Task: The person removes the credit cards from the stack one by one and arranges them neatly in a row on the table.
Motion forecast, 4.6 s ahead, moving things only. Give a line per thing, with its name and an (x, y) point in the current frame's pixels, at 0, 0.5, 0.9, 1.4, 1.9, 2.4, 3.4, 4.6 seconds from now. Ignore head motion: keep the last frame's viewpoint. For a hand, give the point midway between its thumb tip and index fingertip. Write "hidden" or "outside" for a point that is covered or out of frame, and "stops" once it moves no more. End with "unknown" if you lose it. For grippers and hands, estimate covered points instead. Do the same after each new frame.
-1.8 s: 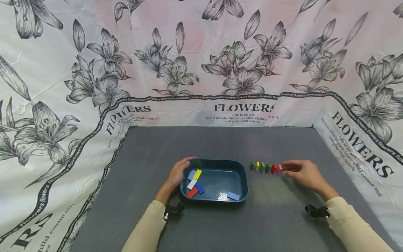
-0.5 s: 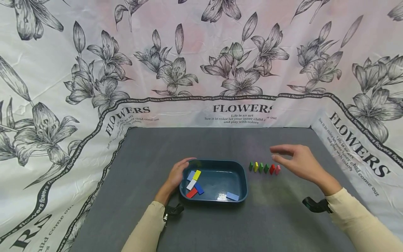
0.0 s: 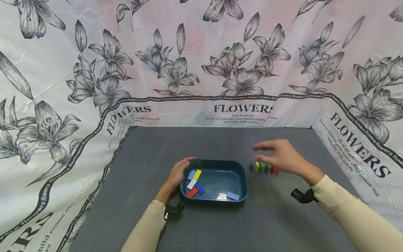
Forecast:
light blue domino block: (233, 196) (233, 196) (233, 196) (233, 196) (233, 196) (232, 195) (230, 194) (227, 178)
right hand: (257, 153) (243, 156) (234, 163) (229, 171) (228, 180) (228, 190) (233, 193) (230, 180)

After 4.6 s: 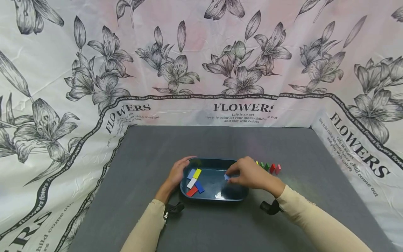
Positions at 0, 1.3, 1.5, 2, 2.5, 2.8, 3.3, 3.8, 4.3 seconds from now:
light blue domino block: (227, 177) (254, 159) (257, 161) (257, 171) (254, 181) stops
right hand: (230, 179) (256, 161) (258, 163) (259, 173) (256, 182) stops

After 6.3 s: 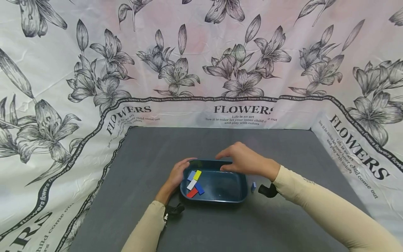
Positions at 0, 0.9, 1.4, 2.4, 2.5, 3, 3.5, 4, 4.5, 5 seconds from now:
right hand: (221, 165) (202, 172) (199, 177) (202, 180) (202, 180) (204, 180) (203, 179) (202, 179) (202, 179) (205, 174)

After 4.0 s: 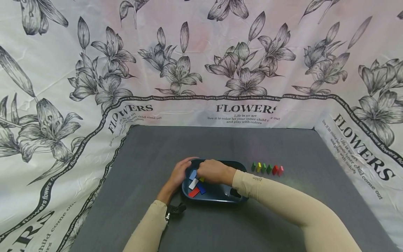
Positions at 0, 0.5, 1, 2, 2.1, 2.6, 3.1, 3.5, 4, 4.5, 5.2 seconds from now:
yellow domino block: (203, 179) (202, 178) (206, 170) (240, 156) (243, 155) (259, 151) (269, 150) (272, 155) (271, 169) (267, 177) (263, 184)
right hand: (204, 179) (204, 179) (207, 173) (243, 158) (245, 158) (261, 154) (271, 152) (275, 159) (272, 170) (269, 177) (265, 184)

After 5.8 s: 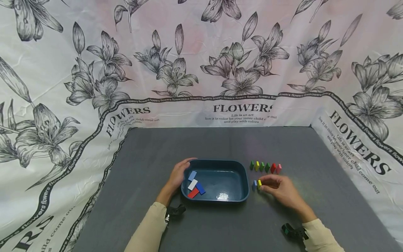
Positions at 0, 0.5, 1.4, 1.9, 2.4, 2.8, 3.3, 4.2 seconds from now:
right hand: (261, 184) (261, 184) (266, 182) (274, 176) (272, 167) (254, 161) (232, 164) (207, 176)

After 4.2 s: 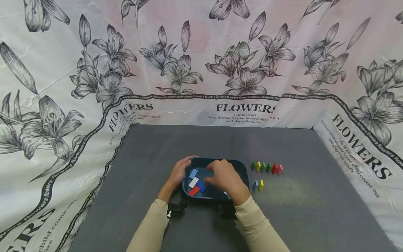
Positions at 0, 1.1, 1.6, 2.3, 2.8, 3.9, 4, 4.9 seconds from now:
dark blue domino block: (201, 186) (199, 183) (199, 184) (203, 178) (205, 175) (225, 159) (228, 157) (264, 156)
right hand: (209, 174) (205, 184) (205, 181) (203, 180) (211, 176) (229, 158) (232, 157) (265, 157)

